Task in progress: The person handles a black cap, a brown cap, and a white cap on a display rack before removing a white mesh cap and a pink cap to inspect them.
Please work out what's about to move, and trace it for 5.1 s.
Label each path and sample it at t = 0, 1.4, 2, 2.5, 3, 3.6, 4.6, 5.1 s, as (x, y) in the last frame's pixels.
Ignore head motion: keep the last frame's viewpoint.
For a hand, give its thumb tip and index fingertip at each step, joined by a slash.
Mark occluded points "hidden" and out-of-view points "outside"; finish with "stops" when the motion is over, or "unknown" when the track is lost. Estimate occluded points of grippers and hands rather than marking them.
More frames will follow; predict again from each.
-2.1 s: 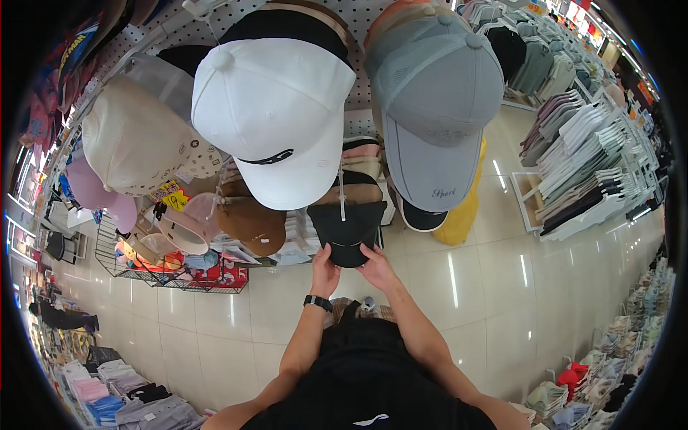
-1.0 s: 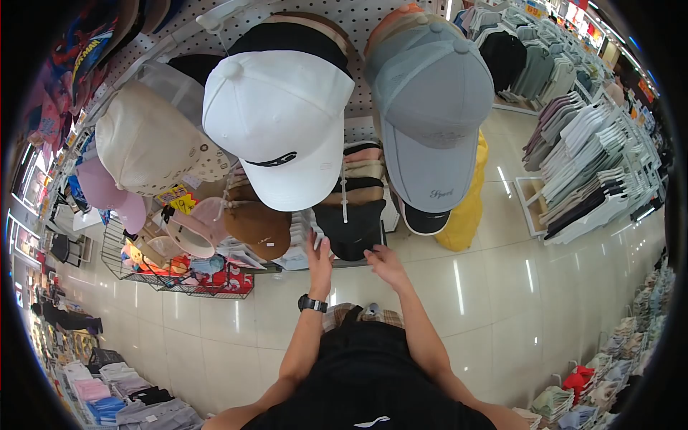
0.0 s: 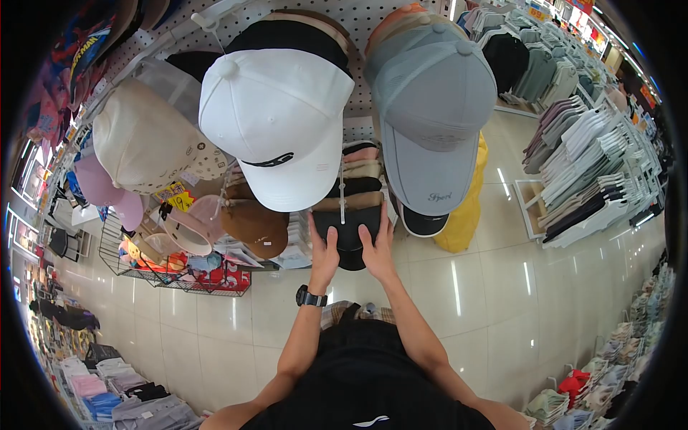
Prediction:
black baseball cap with white lettering: (348, 233) (348, 237) (348, 240) (348, 241) (347, 238) (346, 237) (346, 250) (346, 258)
right hand: (360, 228)/(387, 203) (364, 231)/(387, 204) (364, 232)/(380, 207) (371, 232)/(376, 209) (372, 229)/(377, 206) (371, 229)/(377, 204) (370, 243)/(377, 217) (370, 250)/(374, 227)

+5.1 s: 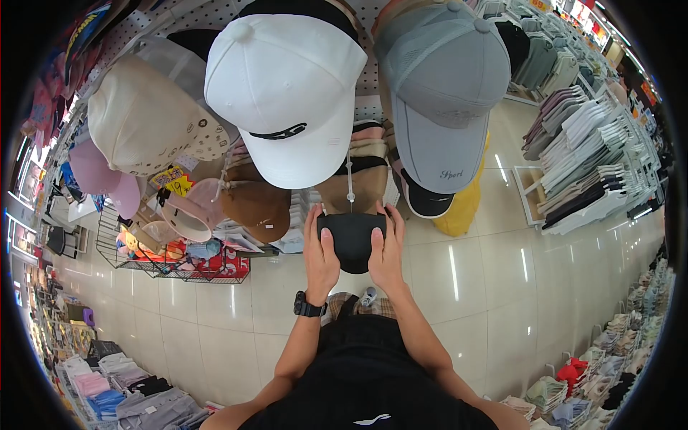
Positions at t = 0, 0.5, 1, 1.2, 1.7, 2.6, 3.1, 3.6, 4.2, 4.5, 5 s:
black baseball cap with white lettering: (353, 239) (353, 244) (353, 239) (354, 236) (353, 233) (356, 231) (354, 242) (355, 241) (355, 233) (353, 224) (354, 217)
left hand: (324, 230)/(319, 208) (330, 231)/(322, 211) (342, 228)/(321, 204) (345, 225)/(321, 202) (348, 225)/(318, 198) (353, 236)/(318, 200) (337, 231)/(322, 213) (340, 241)/(309, 213) (340, 239)/(308, 217) (341, 232)/(310, 211) (342, 227)/(311, 203)
right hand: (378, 229)/(381, 207) (374, 229)/(381, 216) (365, 228)/(378, 207) (364, 228)/(378, 204) (361, 225)/(378, 200) (367, 217)/(385, 199) (369, 233)/(381, 207) (368, 245)/(396, 202) (366, 242)/(392, 202) (366, 233)/(391, 197) (367, 226)/(389, 197)

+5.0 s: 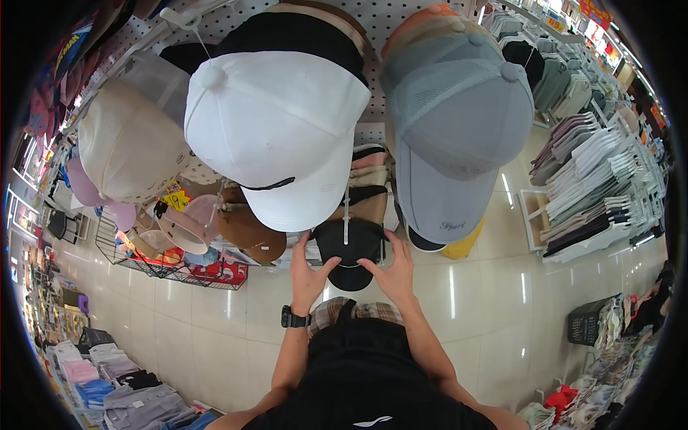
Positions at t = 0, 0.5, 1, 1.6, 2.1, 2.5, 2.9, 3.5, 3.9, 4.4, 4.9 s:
black baseball cap with white lettering: (349, 250) (347, 266) (347, 265) (351, 266) (350, 265) (351, 265) (351, 264) (355, 257) (355, 257) (354, 248) (352, 245)
left hand: (337, 259)/(307, 233) (334, 270)/(314, 236) (333, 269)/(321, 246) (340, 274)/(330, 241) (338, 261)/(327, 240) (336, 254)/(314, 229) (334, 254)/(311, 229) (333, 243)/(313, 225) (333, 248)/(312, 227) (332, 250)/(315, 221) (330, 241)/(313, 223)
right hand: (361, 261)/(387, 232) (362, 277)/(383, 241) (360, 278)/(373, 251) (353, 276)/(367, 248) (353, 267)/(362, 253) (355, 260)/(369, 242) (356, 257)/(371, 237) (368, 245)/(386, 222) (366, 244)/(385, 230) (366, 240)/(384, 229) (368, 239)/(376, 221)

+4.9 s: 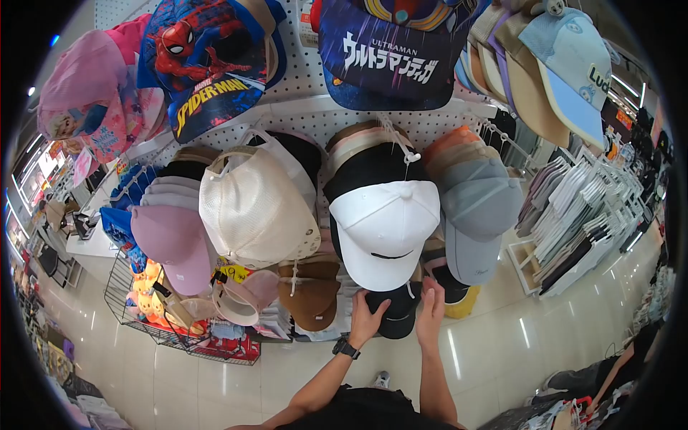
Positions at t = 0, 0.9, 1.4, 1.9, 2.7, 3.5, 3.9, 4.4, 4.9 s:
white baseball cap with black logo: (385, 233) (380, 228) (380, 218) (381, 223) (391, 224) (388, 219) (388, 216) stops
left hand: (387, 303)/(369, 291) (335, 339)/(326, 326) (334, 334)/(328, 322) (349, 325)/(348, 314) (393, 157)/(374, 120) (384, 137)/(377, 124) (386, 130)/(382, 104) (385, 134)/(384, 97) (383, 129)/(383, 107)
right hand: (428, 292)/(428, 280) (391, 265)/(397, 253) (388, 254)/(396, 252) (394, 264)/(400, 257) (407, 260)/(410, 248) (419, 262)/(407, 252) (427, 261)/(407, 251) stops

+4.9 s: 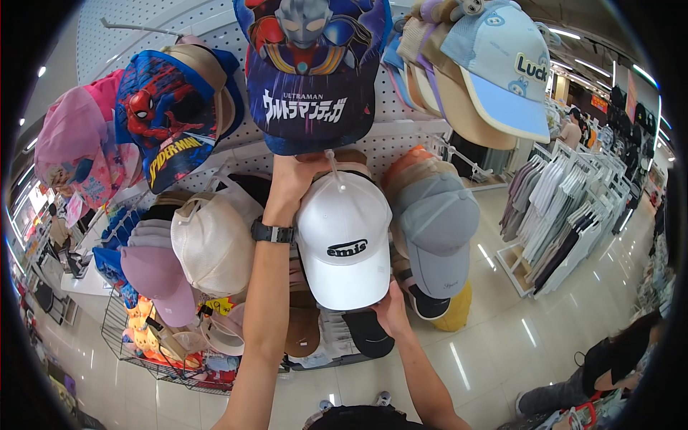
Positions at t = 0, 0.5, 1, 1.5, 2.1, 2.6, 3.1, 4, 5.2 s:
left hand: (328, 163)/(326, 142) (330, 160)/(324, 139) (261, 282)/(249, 263) (235, 307)/(213, 295) (317, 296)/(308, 284) (318, 296)/(309, 286) (320, 298)/(312, 286) (321, 301)/(316, 287) (352, 304)/(317, 287)
right hand: (392, 281)/(376, 270) (391, 282)/(376, 273) (384, 289)/(380, 274) (375, 292)/(379, 273) (375, 293)/(381, 274) (373, 296)/(379, 278) (375, 294)/(378, 280) (378, 296)/(382, 279) (363, 302)/(378, 277)

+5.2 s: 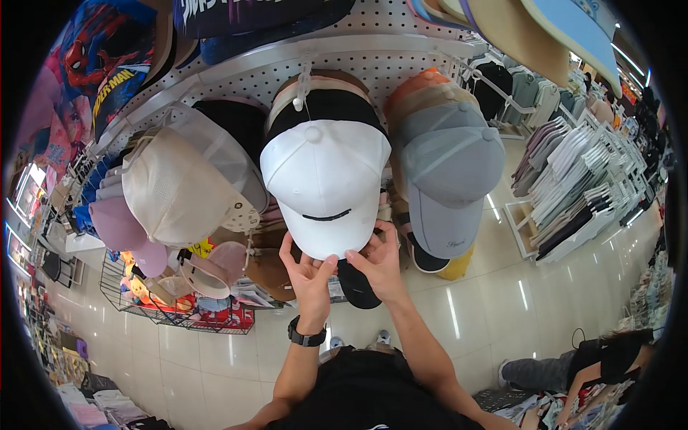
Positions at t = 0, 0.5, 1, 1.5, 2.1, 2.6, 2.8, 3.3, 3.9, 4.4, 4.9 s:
brown baseball cap: (270, 275) (270, 275) (270, 275) (270, 275) (270, 275) (270, 275) (270, 275) (270, 275) (270, 275) (259, 276) (262, 291)
left hand: (333, 256)/(294, 232) (331, 257)/(295, 234) (333, 258)/(293, 233) (333, 260)/(291, 233) (329, 253)/(293, 232) (325, 250)/(296, 231) (319, 261)/(290, 238) (271, 295)/(264, 284) (257, 276)/(237, 258) (252, 272)/(236, 257) (259, 289)/(240, 269)
right hand: (347, 254)/(369, 223) (353, 252)/(371, 222) (351, 254)/(369, 223) (350, 256)/(368, 224) (350, 255)/(368, 224) (355, 248)/(365, 226) (355, 246)/(365, 224) (369, 257)/(380, 250) (279, 285)/(296, 249) (268, 281)/(293, 250) (272, 291)/(289, 262)

